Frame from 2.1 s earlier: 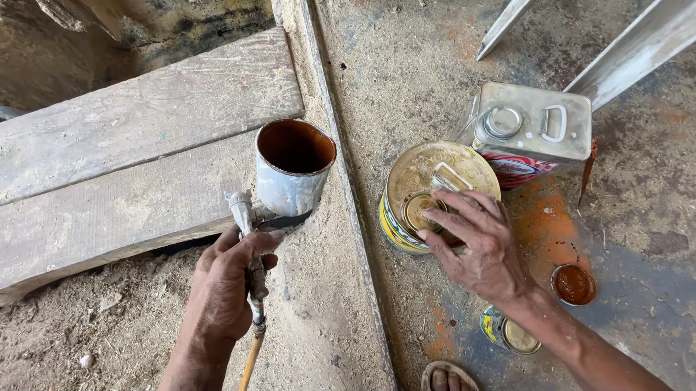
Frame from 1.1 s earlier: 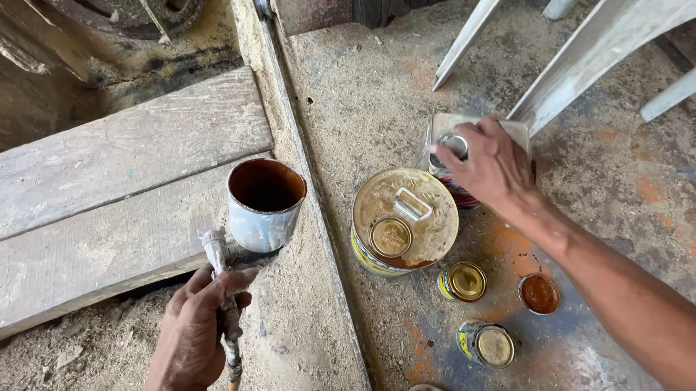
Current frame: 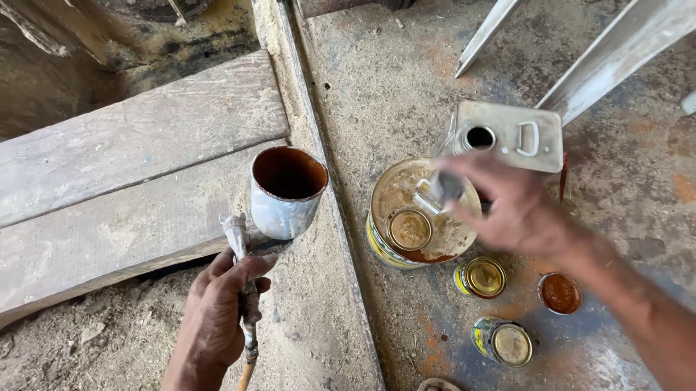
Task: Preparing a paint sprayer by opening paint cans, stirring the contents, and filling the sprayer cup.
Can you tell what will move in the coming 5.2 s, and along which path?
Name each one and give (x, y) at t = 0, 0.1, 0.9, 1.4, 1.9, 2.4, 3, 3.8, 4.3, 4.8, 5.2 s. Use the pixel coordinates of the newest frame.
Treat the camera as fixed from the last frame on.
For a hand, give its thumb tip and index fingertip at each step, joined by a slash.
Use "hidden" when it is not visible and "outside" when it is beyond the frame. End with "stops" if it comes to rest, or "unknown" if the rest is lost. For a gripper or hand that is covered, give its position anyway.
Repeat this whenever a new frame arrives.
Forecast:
paint spray gun with white cup: (268, 231) (268, 229) (261, 228) (265, 220) (259, 225) (264, 218) (274, 217) (294, 219) (283, 230) (295, 221) (296, 221)
rectangular metal thinner can: (506, 144) (506, 144) (506, 144) (506, 144) (506, 144) (506, 144) (506, 144) (489, 130) (461, 68) (355, 103) (334, 95)
small silver screw cap: (447, 186) (416, 211) stops
paint-stained wooden stir stick: (563, 177) (563, 177) (563, 177) (596, 160) (670, 95) (500, 188) (448, 217) stops
left hand: (264, 263)/(270, 253) (263, 262)/(269, 254) (257, 263)/(259, 250) (271, 278)/(273, 259) (261, 269)/(262, 255) (260, 252)/(263, 242) (271, 250)/(269, 242) (284, 246)/(278, 219) (279, 256)/(265, 214) (281, 244)/(287, 225) (284, 242)/(291, 235)
right hand: (451, 193)/(440, 161) (425, 223)/(407, 193) (554, 200)/(594, 141) (567, 205)/(572, 186) (610, 178)/(627, 162) (525, 253)/(530, 216) (531, 201)/(572, 156) (500, 185)/(524, 109) (489, 117)/(489, 31) (405, 147)/(377, 27) (382, 147)/(354, 50)

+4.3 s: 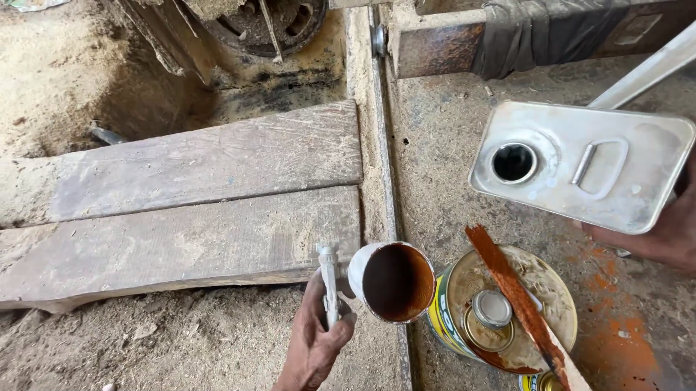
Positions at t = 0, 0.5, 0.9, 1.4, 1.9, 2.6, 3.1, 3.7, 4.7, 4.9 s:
paint spray gun with white cup: (357, 287) (366, 277) (366, 277) (365, 278) (360, 273) (329, 262) (325, 257) (316, 261) stops
rectangular metal thinner can: (582, 166) (482, 188) (471, 179) (472, 176) (490, 182) (632, 222) (643, 274) (650, 280) stops
small silver screw cap: (493, 308) (493, 308) (493, 308) (493, 308) (493, 308) (493, 308) (493, 308) (493, 308) (605, 235) (602, 232)
left hand: (353, 317)/(338, 263) (352, 301)/(354, 276) (353, 298)/(356, 288) (350, 298)/(354, 288) (346, 299)/(352, 277) (328, 295)/(330, 278) (319, 296)/(321, 282) (314, 295)/(315, 272) (316, 299)/(321, 279) (315, 298)/(318, 281)
right hand: (604, 220)/(618, 135) (510, 237)/(518, 124) (488, 234)/(494, 144) (489, 237)/(489, 161) (501, 226)/(543, 131) (622, 271)/(691, 220) (622, 333)/(693, 286) (610, 379)/(636, 347) (622, 252)/(620, 241) (623, 257)/(613, 253)

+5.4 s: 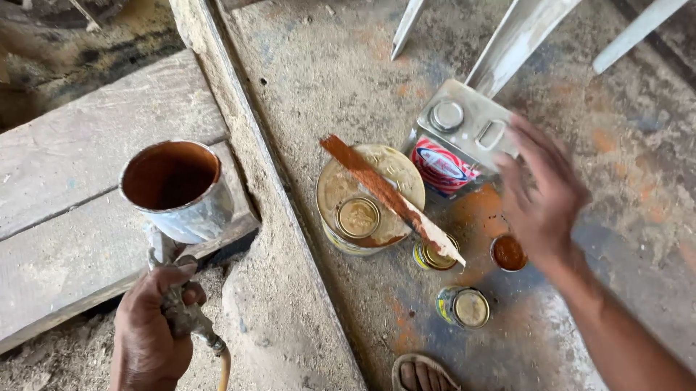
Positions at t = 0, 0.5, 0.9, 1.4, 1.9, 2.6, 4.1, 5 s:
paint spray gun with white cup: (178, 239) (178, 245) (180, 240) (198, 241) (211, 252) (54, 272) (49, 272) (119, 261)
small paint tin with pale lid: (464, 306) (464, 314) (413, 286) (410, 284) (410, 284) hidden hidden hidden
left hand: (178, 277)/(185, 264) (181, 284)/(188, 261) (182, 280)/(187, 267) (202, 279)/(205, 246) (214, 299)/(204, 256) (1, 379)/(45, 319) (23, 356)/(17, 310) (62, 312)/(91, 298)
right hand: (494, 166)/(499, 141) (466, 338)/(480, 313) (422, 314)/(434, 301) (499, 279)/(522, 245) (455, 272)/(465, 228) (170, 327)/(135, 288) (79, 345)/(82, 323) (167, 298)/(154, 279)

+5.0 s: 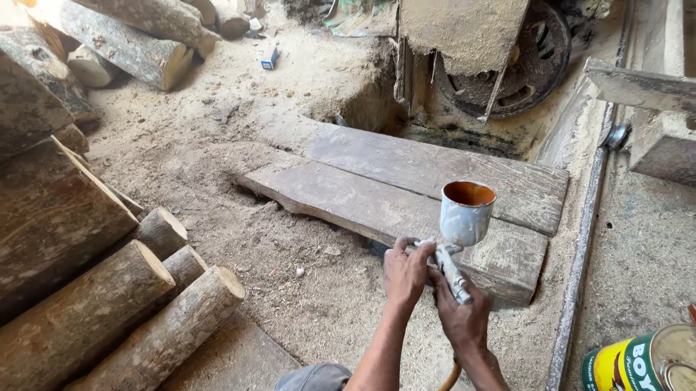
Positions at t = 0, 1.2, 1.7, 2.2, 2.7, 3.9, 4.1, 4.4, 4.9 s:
paint spray gun with white cup: (455, 244) (442, 253) (441, 253) (442, 253) (453, 250) (454, 255) stops
left hand: (429, 244)/(428, 248) (416, 249)/(405, 259) (417, 249)/(405, 257) (417, 250)/(406, 257) (429, 245)/(408, 244) (433, 248)/(418, 247) (431, 249)/(417, 247) (432, 250)/(411, 245) (429, 250)/(416, 251)
right hand: (436, 283)/(448, 268) (422, 288)/(423, 283) (422, 287)/(423, 282) (423, 286)/(425, 282) (430, 284)/(433, 273) (427, 292)/(435, 278) stops

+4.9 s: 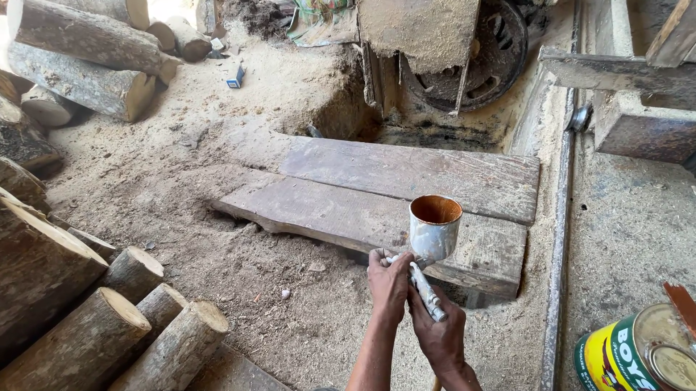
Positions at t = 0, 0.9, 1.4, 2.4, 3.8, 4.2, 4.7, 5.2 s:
paint spray gun with white cup: (427, 258) (426, 259) (425, 260) (425, 259) (433, 257) (464, 247) (460, 239) (454, 240)
left hand: (408, 255)/(395, 257) (411, 255)/(398, 256) (408, 254)/(390, 258) (408, 252)/(386, 257) (412, 251)/(395, 248) (390, 262)/(400, 252) (391, 255)/(408, 247) (417, 243)/(426, 246)
right hand: (408, 300)/(413, 286) (409, 299)/(414, 285) (408, 300)/(411, 287) (407, 301)/(410, 288) (417, 299)/(420, 283) (456, 274)/(449, 282) (474, 264)/(465, 270) (468, 259)/(457, 268)

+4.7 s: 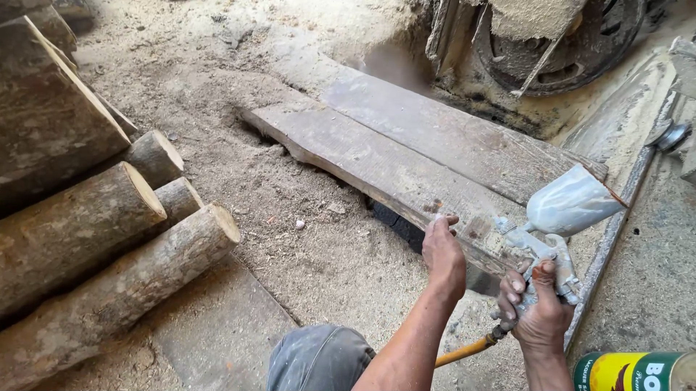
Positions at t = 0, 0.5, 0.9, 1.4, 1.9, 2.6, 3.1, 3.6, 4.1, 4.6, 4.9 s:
left hand: (444, 224)/(462, 221) (481, 221)/(488, 226) (478, 224)/(483, 230) (478, 223)/(480, 229) (477, 223)/(480, 228) (474, 221)/(476, 229) (476, 222)/(478, 229) (479, 224)/(481, 230) (480, 227)/(482, 231) (481, 227)/(488, 230) (486, 229)/(489, 236)

